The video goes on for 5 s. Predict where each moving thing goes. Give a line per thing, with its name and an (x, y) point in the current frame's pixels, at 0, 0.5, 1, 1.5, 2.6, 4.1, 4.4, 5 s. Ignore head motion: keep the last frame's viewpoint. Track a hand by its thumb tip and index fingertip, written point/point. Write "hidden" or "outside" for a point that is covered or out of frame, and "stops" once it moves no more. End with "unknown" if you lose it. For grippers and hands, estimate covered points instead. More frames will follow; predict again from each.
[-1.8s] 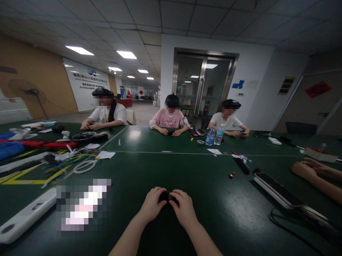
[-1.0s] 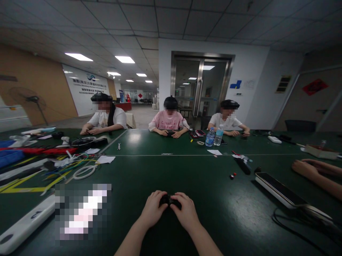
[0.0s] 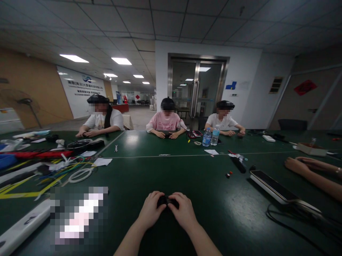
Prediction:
small dark mouse part: hidden hidden hidden hidden hidden (192, 182) (187, 188) hidden
right hand: (171, 204)/(168, 198) (170, 205)/(168, 199) (170, 203)/(169, 197) (168, 204)/(169, 198) (170, 202)/(169, 198) (192, 185)/(193, 178) (185, 191)/(187, 184) (169, 203)/(168, 197)

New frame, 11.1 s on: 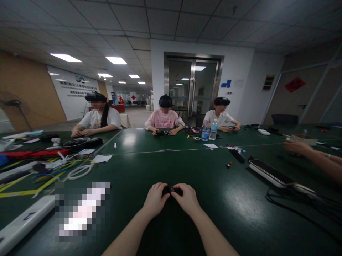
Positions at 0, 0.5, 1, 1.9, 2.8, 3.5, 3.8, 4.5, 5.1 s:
right hand: (173, 193)/(172, 188) (173, 193)/(172, 188) (173, 192)/(172, 188) (173, 192)/(172, 187) (179, 186)/(178, 181) (190, 179)/(190, 173) (190, 178)/(191, 173) (172, 193)/(170, 188) (172, 193)/(170, 188)

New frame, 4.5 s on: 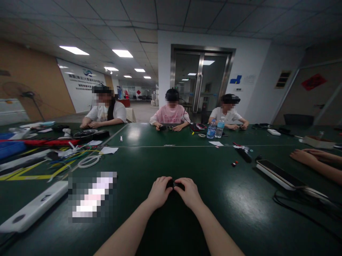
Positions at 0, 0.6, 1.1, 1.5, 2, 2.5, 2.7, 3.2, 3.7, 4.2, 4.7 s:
small dark mouse part: hidden hidden hidden hidden hidden hidden hidden (189, 172) (200, 167) (188, 173) hidden
right hand: (176, 187)/(174, 183) (176, 187)/(174, 182) (177, 189)/(175, 183) (178, 190)/(177, 177) (176, 187)/(173, 181) (175, 187)/(174, 182) (176, 186)/(174, 183) (188, 174)/(187, 169) (199, 170)/(200, 164) (187, 176)/(186, 170) (175, 186)/(173, 181)

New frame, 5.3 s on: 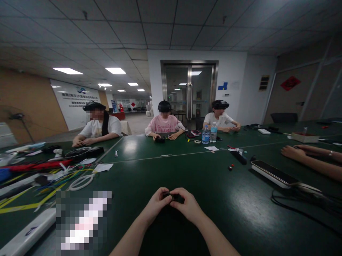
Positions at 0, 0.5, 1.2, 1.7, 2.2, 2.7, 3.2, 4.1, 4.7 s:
right hand: (171, 203)/(170, 195) (171, 204)/(169, 194) (171, 202)/(171, 191) (174, 198)/(172, 190) (174, 199)/(172, 192) (176, 195)/(174, 190) (185, 186)/(183, 179) (189, 183)/(190, 175) (186, 185)/(186, 180)

